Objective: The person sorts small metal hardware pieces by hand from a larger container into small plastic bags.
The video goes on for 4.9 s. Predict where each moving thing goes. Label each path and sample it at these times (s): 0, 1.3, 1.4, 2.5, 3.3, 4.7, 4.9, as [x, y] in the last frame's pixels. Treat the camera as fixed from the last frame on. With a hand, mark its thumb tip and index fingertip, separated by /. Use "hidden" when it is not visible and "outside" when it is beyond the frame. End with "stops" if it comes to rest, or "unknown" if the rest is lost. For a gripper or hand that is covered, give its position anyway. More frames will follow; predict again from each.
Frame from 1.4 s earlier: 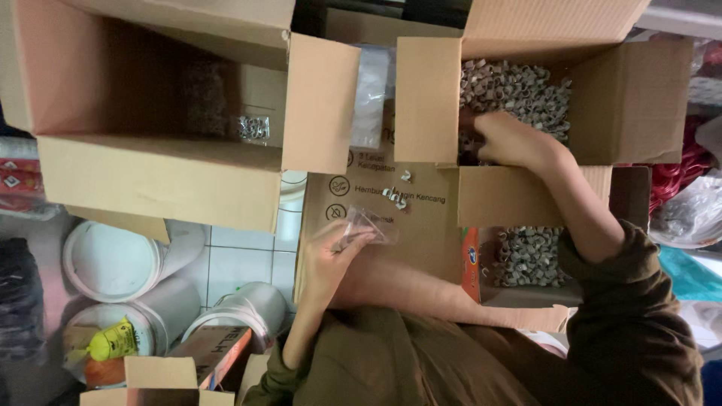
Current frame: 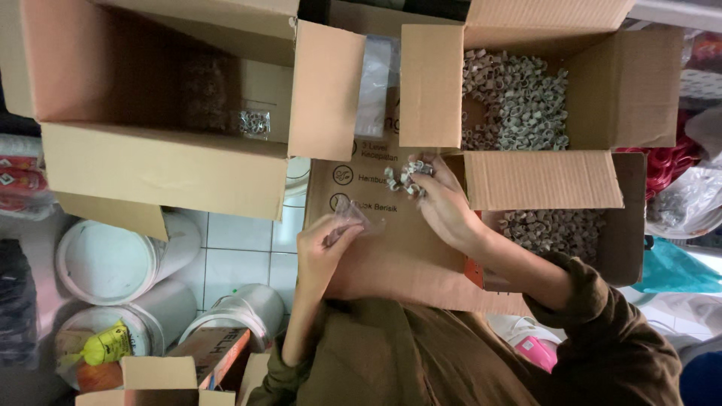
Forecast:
small clear plastic bag: [351, 220] [351, 212] [354, 204] [336, 225] [326, 230] [356, 242] [359, 247]
handful of white cable clips: [415, 176] [400, 177] stops
left hand: [357, 230]/[356, 220] [357, 215]/[366, 213] [364, 204]/[371, 202] [347, 229]/[349, 226] [336, 232]/[333, 224] [367, 247]/[363, 237] [369, 250]/[371, 239]
right hand: [418, 176]/[415, 160] [416, 219]/[421, 203] [418, 219]/[423, 206] [402, 236]/[391, 219] [386, 218]/[366, 194] [375, 251]/[381, 230] [384, 254]/[382, 241]

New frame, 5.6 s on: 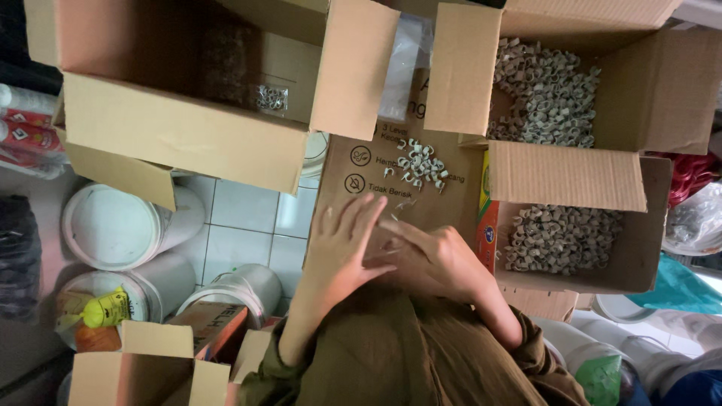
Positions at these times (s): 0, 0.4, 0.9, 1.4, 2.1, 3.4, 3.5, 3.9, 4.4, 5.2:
small clear plastic bag: [381, 237] [383, 237] [390, 230] [390, 228] [386, 225] [374, 253] [374, 250] [390, 246] [390, 248] [393, 240]
white cable clip: hidden hidden hidden [438, 184] [426, 209] [401, 233] [396, 232] hidden hidden hidden
left hand: [393, 266]/[378, 198] [392, 247]/[387, 213] [397, 246]/[391, 209] [398, 245]/[389, 202] [378, 222]/[369, 216] [374, 240]/[373, 223] [375, 240]/[374, 225] [392, 245]/[396, 229] [393, 245]/[394, 226] [406, 254]/[388, 208]
right hand: [397, 250]/[385, 220] [411, 236]/[402, 212] [431, 190]/[438, 170] [434, 191]/[441, 179] [435, 209]/[434, 199] [413, 242]/[410, 230] [411, 243]/[406, 228] [414, 245]/[408, 229] [408, 251]/[395, 220] [408, 239]/[408, 196]

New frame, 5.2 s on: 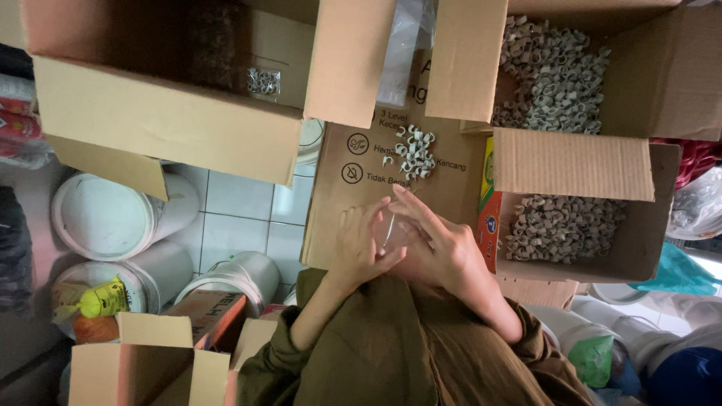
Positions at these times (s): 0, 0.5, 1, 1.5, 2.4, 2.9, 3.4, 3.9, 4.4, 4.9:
small clear plastic bag: [389, 231] [387, 226] [384, 230] [381, 225] [383, 223] [382, 222] [379, 228] [379, 223] stops
white cable clip: hidden hidden hidden hidden [425, 171] [432, 179] [393, 218] hidden hidden hidden
white cable clip: hidden hidden hidden hidden hidden hidden hidden hidden [410, 178] [427, 182]
left hand: [403, 245]/[384, 198] [395, 237]/[387, 206] [382, 235]/[385, 203] [372, 226]/[365, 194] [374, 229]/[369, 195] [378, 230]/[370, 193] [380, 234]/[370, 195] [369, 231]/[365, 198] [362, 228]/[356, 192] [373, 229]/[362, 193]
right hand: [404, 230]/[404, 186] [397, 241]/[384, 194] [409, 220]/[420, 180] [422, 175]/[427, 162] [425, 178]/[432, 168] [443, 182]/[446, 180] [397, 238]/[402, 228] [427, 188]/[431, 177] [413, 182]/[415, 171] [430, 189]/[431, 184]

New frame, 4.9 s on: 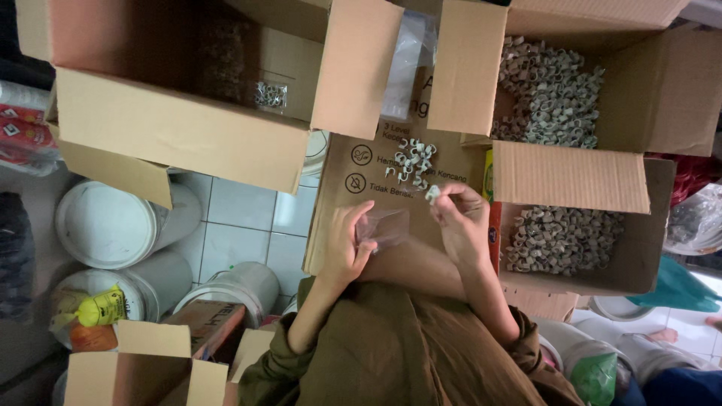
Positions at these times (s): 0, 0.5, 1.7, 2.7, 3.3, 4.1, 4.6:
white cable clip: [420, 183] [420, 183] [419, 198] [401, 237] hidden hidden hidden
white cable clip: hidden hidden [388, 173] [388, 173] [388, 173] [388, 174] [448, 197]
left hand: [379, 238]/[368, 204] [386, 247]/[371, 218] stops
right hand: [435, 201]/[436, 195] [408, 239]/[403, 231] [418, 205]/[423, 191] [403, 253]/[408, 224] [398, 191]/[402, 172] [388, 182]/[391, 171] [458, 201]/[446, 192]

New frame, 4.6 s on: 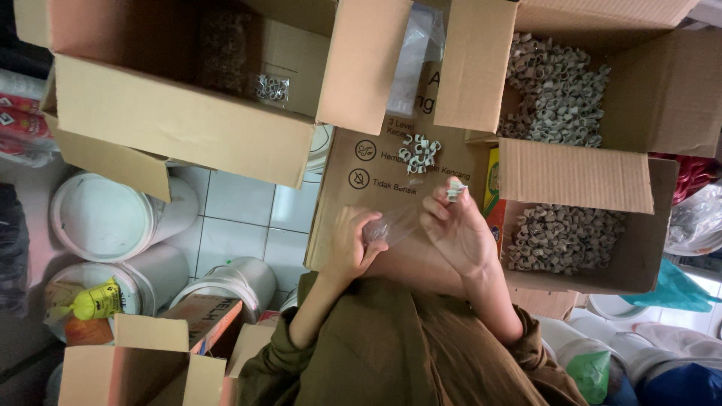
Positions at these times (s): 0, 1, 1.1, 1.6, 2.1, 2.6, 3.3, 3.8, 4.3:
white cable clip: hidden hidden hidden hidden hidden hidden [431, 200] [413, 219] [415, 218]
left hand: [391, 244]/[375, 213] [373, 238]/[362, 210] [381, 241]/[367, 212] [394, 238]/[385, 208] [401, 239]/[390, 210] [398, 237]/[384, 202] [383, 235]/[375, 206] [385, 242]/[378, 208] [390, 247]/[387, 214]
right hand: [465, 196]/[453, 187] [394, 247]/[402, 190] [387, 245]/[386, 201] [407, 224]/[399, 215] [429, 181]/[433, 169] [426, 175]/[429, 170] [435, 203]/[438, 198] [421, 226]/[426, 220] [428, 231]/[428, 217]

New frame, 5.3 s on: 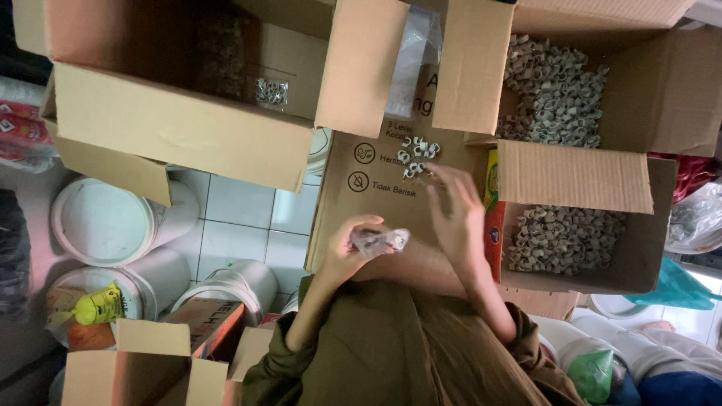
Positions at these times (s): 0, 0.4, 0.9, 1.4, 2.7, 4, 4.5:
small clear plastic bag: [380, 240] [379, 245] [383, 227] [387, 225] [385, 231] [377, 222] [378, 218]
left hand: [387, 250]/[380, 219] [392, 252]/[382, 221] [391, 240]/[382, 213] [392, 241]/[384, 214] [397, 244]/[391, 218] [369, 219]/[370, 212] [375, 228]/[371, 209]
right hand: [433, 189]/[433, 169] [406, 177]/[412, 164] [410, 177]/[410, 167] [423, 180]/[420, 163] [416, 242]/[403, 226] [433, 186]/[445, 166] [433, 184]/[442, 176]

